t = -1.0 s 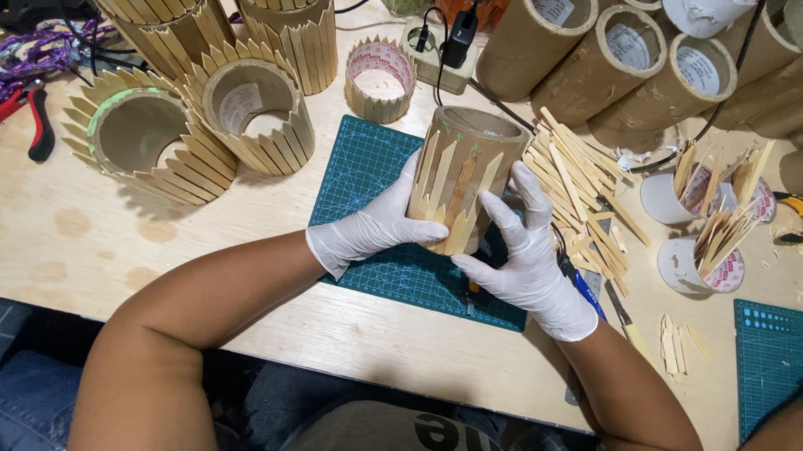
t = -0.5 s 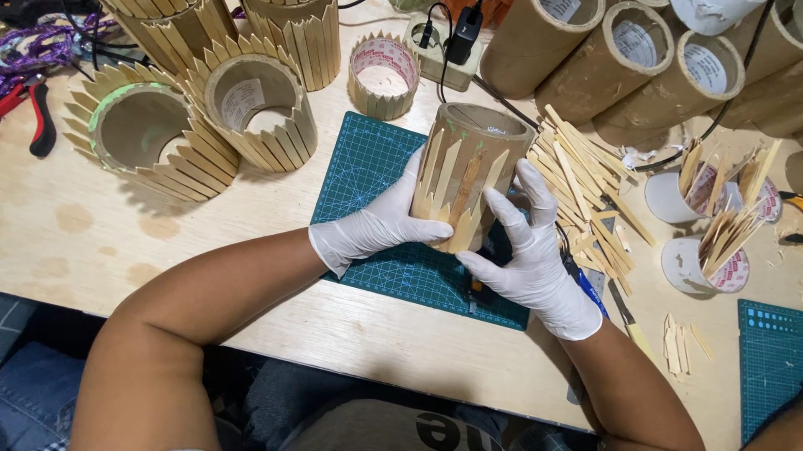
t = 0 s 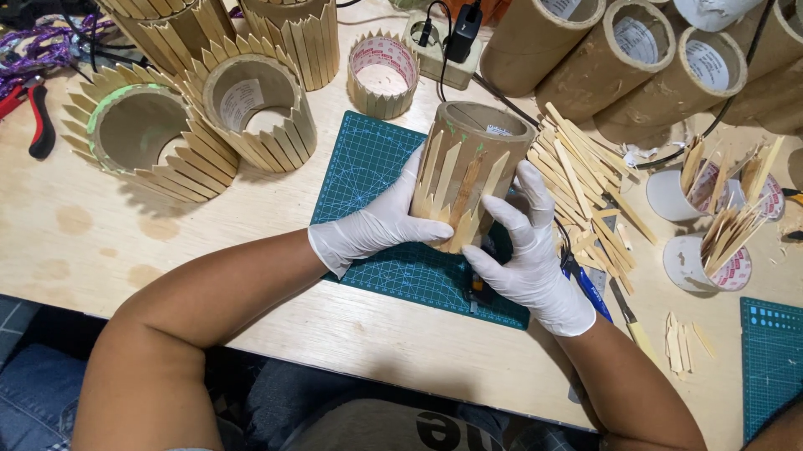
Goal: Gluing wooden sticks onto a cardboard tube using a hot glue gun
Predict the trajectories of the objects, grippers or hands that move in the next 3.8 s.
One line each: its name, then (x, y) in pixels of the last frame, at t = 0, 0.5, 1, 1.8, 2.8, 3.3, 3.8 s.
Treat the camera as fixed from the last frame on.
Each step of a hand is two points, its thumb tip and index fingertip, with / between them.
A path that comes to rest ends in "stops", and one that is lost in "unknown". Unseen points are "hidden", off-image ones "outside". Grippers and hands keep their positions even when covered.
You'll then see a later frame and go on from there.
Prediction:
cardboard tube partly covered with wooden sticks: (468, 175) (468, 178) (474, 176) (458, 172) (470, 182) (475, 185) (479, 190)
black hot glue gun: (479, 281) (479, 281) (479, 281) (488, 274) (565, 262) (540, 269) (546, 262)
left hand: (456, 238)/(440, 137) (460, 243)/(440, 139) (453, 228)/(448, 146) (447, 217)/(437, 147) (457, 241)/(445, 149) (459, 247)/(449, 153) (460, 256)/(455, 157)
right hand: (460, 248)/(486, 196) (459, 254)/(491, 194) (455, 250)/(478, 205) (498, 305)/(500, 257) (524, 287)/(546, 241) (520, 279)/(531, 288) (510, 280)/(527, 260)

